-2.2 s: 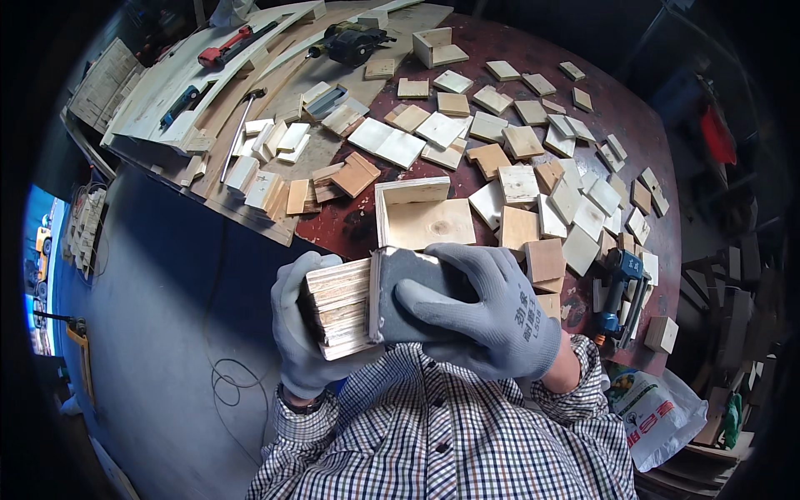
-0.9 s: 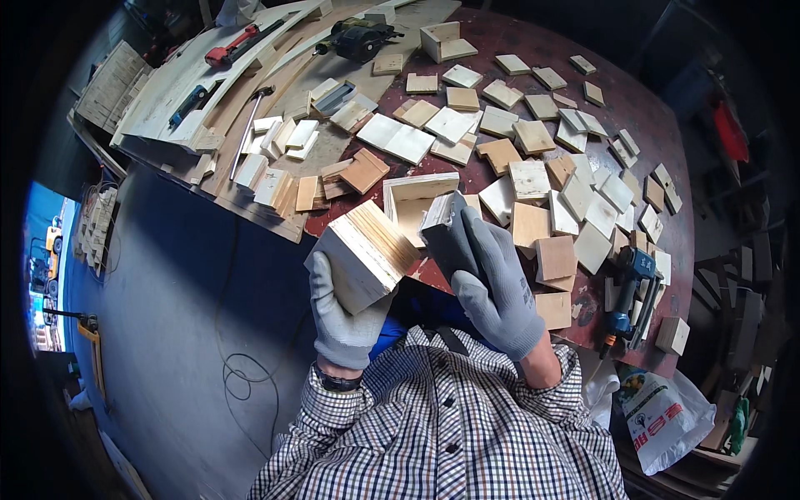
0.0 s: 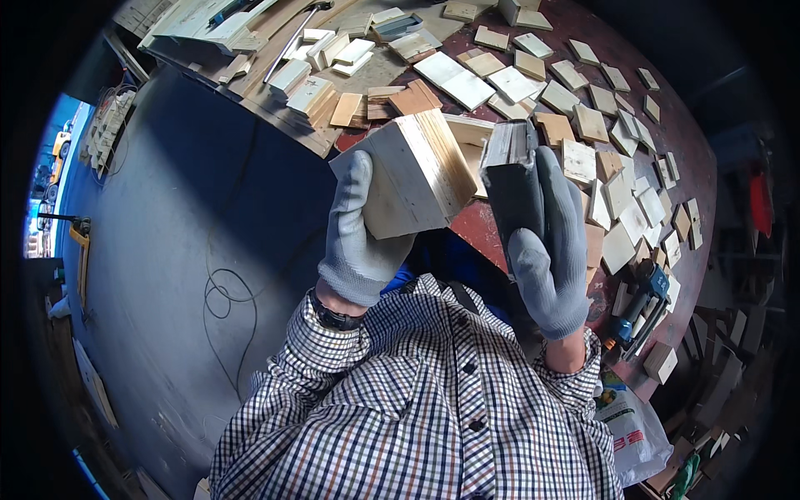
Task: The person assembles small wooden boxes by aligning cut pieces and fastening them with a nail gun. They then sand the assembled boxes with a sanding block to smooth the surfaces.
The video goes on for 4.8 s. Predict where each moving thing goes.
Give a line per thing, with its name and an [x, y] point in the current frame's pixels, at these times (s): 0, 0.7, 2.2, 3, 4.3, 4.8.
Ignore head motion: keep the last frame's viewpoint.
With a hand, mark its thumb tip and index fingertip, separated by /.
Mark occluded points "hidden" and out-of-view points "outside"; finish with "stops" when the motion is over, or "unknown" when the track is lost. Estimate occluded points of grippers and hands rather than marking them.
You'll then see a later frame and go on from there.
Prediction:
layered plywood cube: [406, 174] [394, 184] [405, 184] [394, 179] [358, 154] [340, 168]
dark gray sanding block: [512, 187] [485, 186] [501, 161] [508, 153] [451, 235] [463, 217]
left hand: [350, 161]/[397, 145] [328, 170]/[382, 155] [351, 167]/[412, 159] [337, 169]/[404, 152] [369, 162]/[386, 138] [353, 193]/[306, 167]
right hand: [498, 235]/[524, 161] [484, 205]/[502, 163] [478, 210]/[521, 149] [483, 201]/[527, 146] [467, 246]/[459, 202] [479, 226]/[472, 186]

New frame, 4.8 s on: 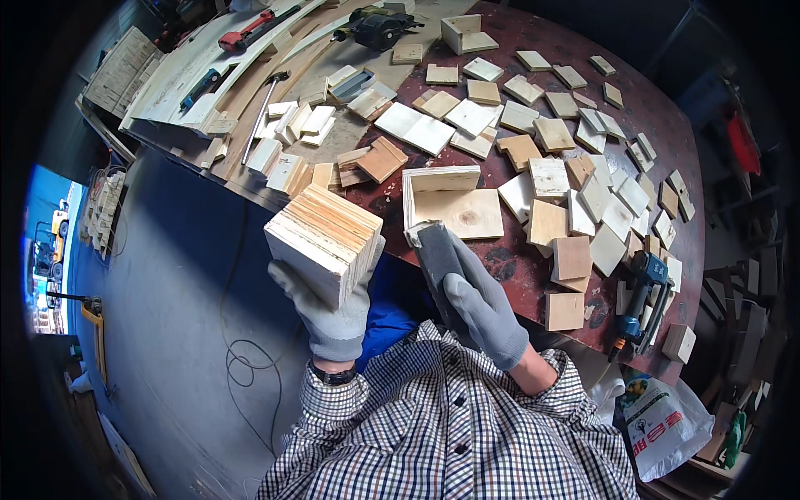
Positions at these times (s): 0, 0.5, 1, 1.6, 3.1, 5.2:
layered plywood cube: [324, 244] [350, 262] [352, 259] [343, 262] [391, 304] [374, 311]
dark gray sanding block: [439, 270] [414, 240] [414, 237] [396, 274] [465, 213] [395, 267]
left hand: [339, 266]/[294, 246] [281, 289]/[307, 227] [313, 284]/[316, 237] [302, 275]/[338, 225] [405, 366]/[333, 244] [419, 309]/[363, 250]
right hand: [451, 278]/[444, 236] [419, 291]/[426, 219] [428, 284]/[431, 205] [409, 336]/[405, 256] [469, 247]/[476, 190] [409, 319]/[410, 246]

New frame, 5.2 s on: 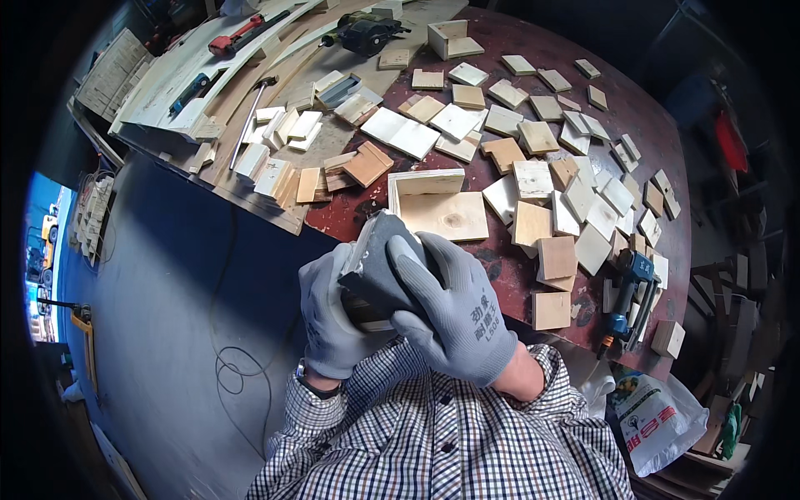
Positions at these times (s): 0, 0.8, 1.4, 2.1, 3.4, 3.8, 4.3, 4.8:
layered plywood cube: [362, 312] [382, 293] [380, 285] [378, 305] [347, 270] [347, 261] [357, 284] [302, 281]
dark gray sanding block: [384, 267] [480, 245] [457, 243] [404, 247] [443, 250] [410, 314] [407, 221] [477, 243]
left hand: [407, 309]/[351, 251] [382, 322]/[376, 308] [384, 318]/[372, 299] [372, 325]/[376, 320] [349, 298]/[340, 297] [362, 313]/[356, 294] [364, 324]/[359, 318] [232, 288]/[267, 230]
right hand: [398, 319]/[398, 246] [485, 279]/[496, 222] [467, 295]/[480, 220] [418, 302]/[415, 225] [461, 316]/[465, 232] [432, 379]/[411, 307] [430, 278]/[434, 188] [501, 247]/[483, 212]

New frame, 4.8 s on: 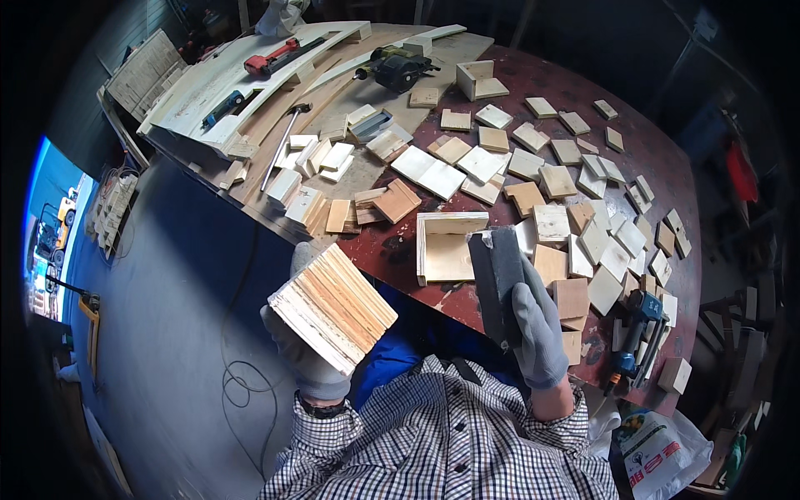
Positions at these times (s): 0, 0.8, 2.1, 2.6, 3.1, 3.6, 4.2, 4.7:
layered plywood cube: [332, 309] [375, 301] [391, 300] [392, 321] [386, 338] [368, 352] [367, 313] [381, 316]
dark gray sanding block: [498, 284] [494, 249] [497, 262] [424, 295] [403, 301] [398, 306] [428, 279] [454, 269]
left hand: [264, 309]/[301, 257] [363, 289]/[407, 277] [325, 285]/[369, 260] [380, 297]/[381, 267] [409, 314]/[384, 271] [361, 293]/[373, 267] [407, 329]/[374, 281] [309, 288]/[364, 264]
right hand: [519, 289]/[505, 255] [509, 254]/[500, 214] [515, 273]/[506, 229] [439, 338]/[422, 295] [419, 355]/[402, 306] [419, 362]/[404, 303] [424, 330]/[444, 250] [471, 280]/[455, 241]

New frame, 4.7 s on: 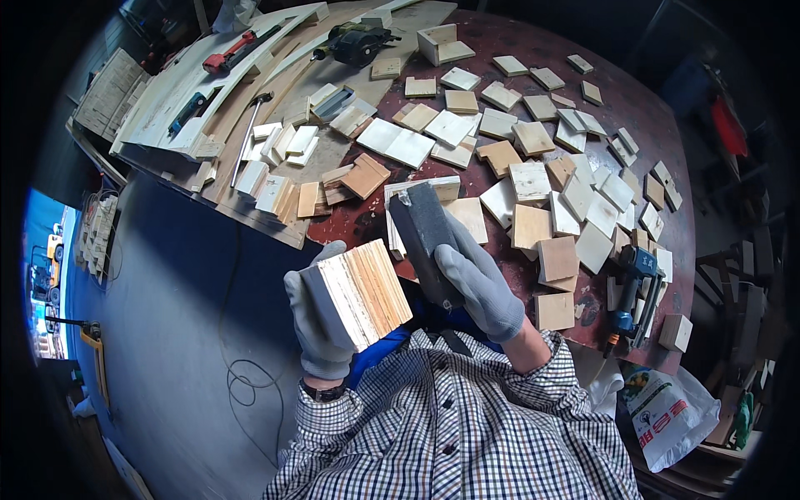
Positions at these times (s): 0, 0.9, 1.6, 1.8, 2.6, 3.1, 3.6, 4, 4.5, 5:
layered plywood cube: [356, 296] [360, 290] [359, 297] [362, 298] [383, 304] [380, 290] [344, 285] [374, 265] [349, 267] [357, 268]
dark gray sanding block: [425, 240] [436, 239] [454, 249] [414, 272] [445, 244] [457, 234] [475, 243] [466, 241] [445, 262] [444, 237]
left hand: [280, 277]/[334, 244] [312, 294]/[316, 249] [300, 309]/[308, 249] [325, 305]/[333, 249] [329, 286]/[354, 253] [371, 308]/[332, 248] [380, 339]/[288, 276] [339, 275]/[366, 253] [306, 275]/[342, 251] [305, 272]/[356, 250]
right hand: [442, 251]/[426, 210] [436, 283]/[454, 222] [453, 288]/[472, 223] [422, 338]/[438, 253] [446, 297]/[464, 226] [466, 280]/[474, 205] [474, 273]/[487, 223] [460, 296]/[495, 215] [450, 295]/[459, 244] [445, 271]/[461, 220]

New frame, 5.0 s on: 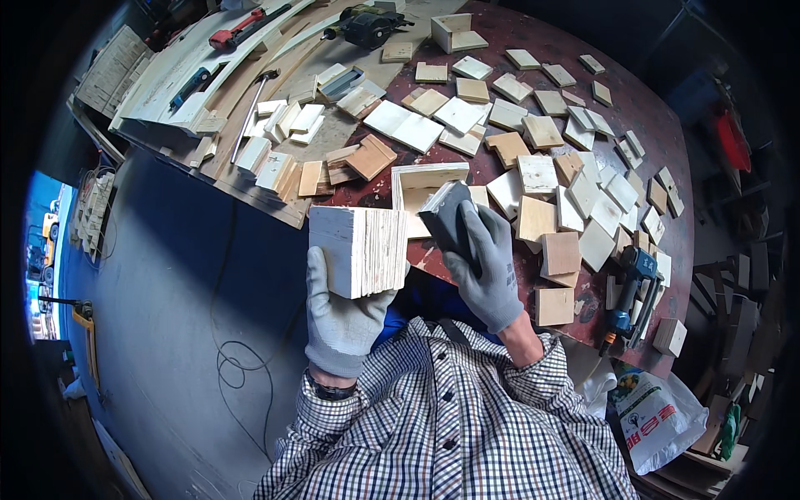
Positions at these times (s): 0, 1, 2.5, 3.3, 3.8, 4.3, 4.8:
layered plywood cube: [358, 251] [351, 252] [342, 242] [334, 234] [354, 250] [371, 252] [365, 249]
dark gray sanding block: [449, 222] [427, 238] [434, 270] [403, 237] [426, 228] [423, 211] [418, 234]
left hand: [304, 253]/[356, 232] [295, 262]/[322, 226] [293, 270]/[290, 218] [359, 271]/[340, 228] [295, 250]/[348, 229] [319, 248]/[374, 232] [316, 245]/[371, 227]
right hand: [448, 257]/[467, 206] [445, 278]/[434, 218] [446, 299]/[435, 268] [406, 300]/[442, 225] [431, 280]/[442, 226] [432, 263]/[435, 213] [423, 283]/[432, 231]

